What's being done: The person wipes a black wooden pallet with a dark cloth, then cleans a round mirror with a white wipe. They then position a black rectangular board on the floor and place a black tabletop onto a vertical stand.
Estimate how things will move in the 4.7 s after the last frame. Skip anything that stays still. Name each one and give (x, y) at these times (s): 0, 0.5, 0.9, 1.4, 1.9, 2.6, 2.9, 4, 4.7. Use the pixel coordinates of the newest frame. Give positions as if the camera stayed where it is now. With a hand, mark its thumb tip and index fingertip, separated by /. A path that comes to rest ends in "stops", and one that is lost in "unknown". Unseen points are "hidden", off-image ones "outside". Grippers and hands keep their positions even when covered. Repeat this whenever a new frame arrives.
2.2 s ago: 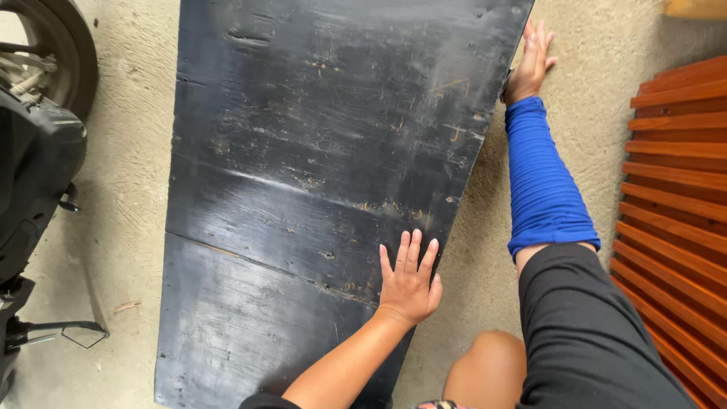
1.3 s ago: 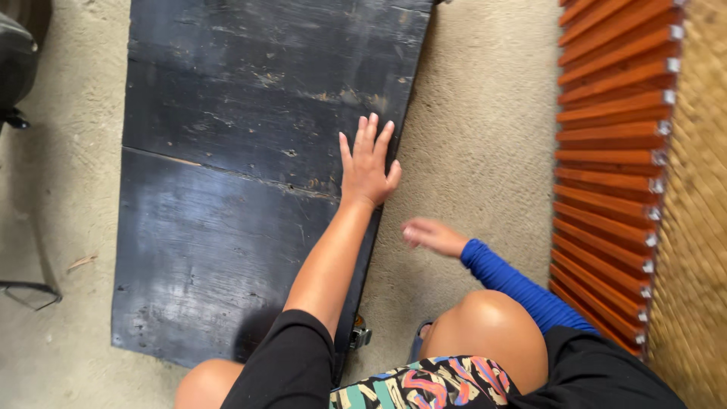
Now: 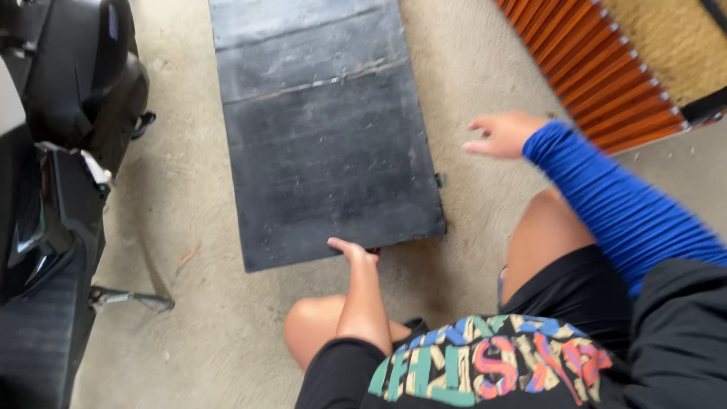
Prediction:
large black rectangular wooden board: (316, 74) (326, 75) (349, 86) (351, 86) (353, 85) (389, 79) (395, 85) (412, 85) (412, 60)
left hand: (322, 236)/(351, 225) (373, 243)/(395, 230) (459, 230)/(487, 247) (342, 214)/(327, 225) (331, 232)/(335, 252) (351, 228)/(354, 250) (357, 230)/(362, 250) (444, 230)/(421, 197) outside
right hand: (465, 156)/(470, 133) (469, 190)/(468, 200) (527, 159)/(529, 178) (525, 135)/(537, 137) (478, 70)/(485, 98) (518, 88)/(523, 111) (523, 85)/(526, 107) (503, 192)/(511, 153) outside

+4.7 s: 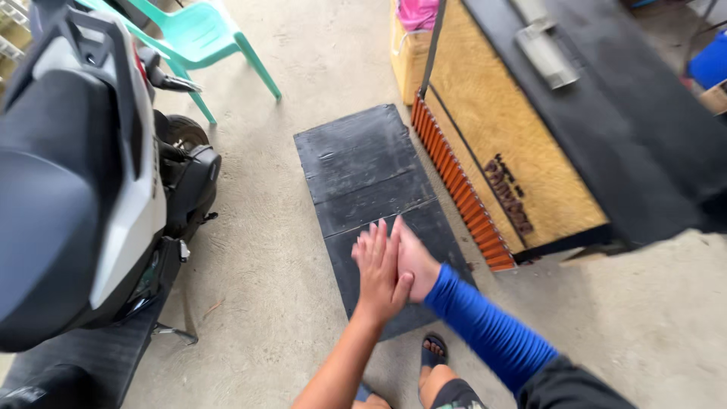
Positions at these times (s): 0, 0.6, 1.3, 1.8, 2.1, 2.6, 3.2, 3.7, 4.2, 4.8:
left hand: (407, 267)/(392, 231) (368, 354)/(422, 329) (254, 396)/(235, 361) (188, 228)/(186, 212) (153, 170)/(161, 158) (125, 13)/(139, 8) outside outside outside outside
right hand: (402, 219)/(364, 226) (433, 328)/(426, 294) (225, 371)/(203, 371) (189, 210)/(192, 197) (186, 107)/(191, 100) (222, 2)/outside outside outside outside/(396, 12) (383, 1)/(381, 8)

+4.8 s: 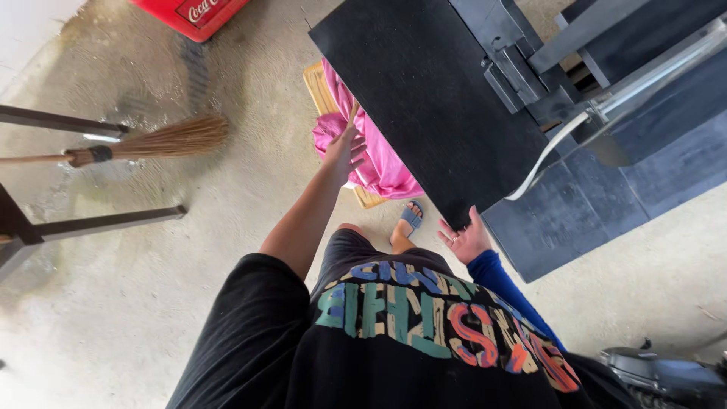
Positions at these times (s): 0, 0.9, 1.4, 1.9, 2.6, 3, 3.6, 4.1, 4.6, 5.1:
small black tabletop panel: (429, 108) (440, 110) (437, 112) (434, 115) (442, 103) (445, 98) stops
left hand: (358, 122)/(364, 127) (328, 79)/(368, 99) (360, 80)/(376, 101) (361, 82)/(375, 106) (422, 52)/(421, 92) (408, 104)/(405, 111) (370, 110)/(362, 124) (340, 148)/(365, 108) (368, 175)/(403, 119) (394, 206)/(437, 153)
right hand: (473, 203)/(453, 207) (461, 213)/(452, 181) (444, 194)/(438, 165) (426, 191)/(418, 165) (474, 200)/(459, 178) (449, 205)/(435, 205) (423, 172)/(433, 152) (370, 175)/(419, 144) (394, 193)/(457, 162) (417, 210)/(481, 186)

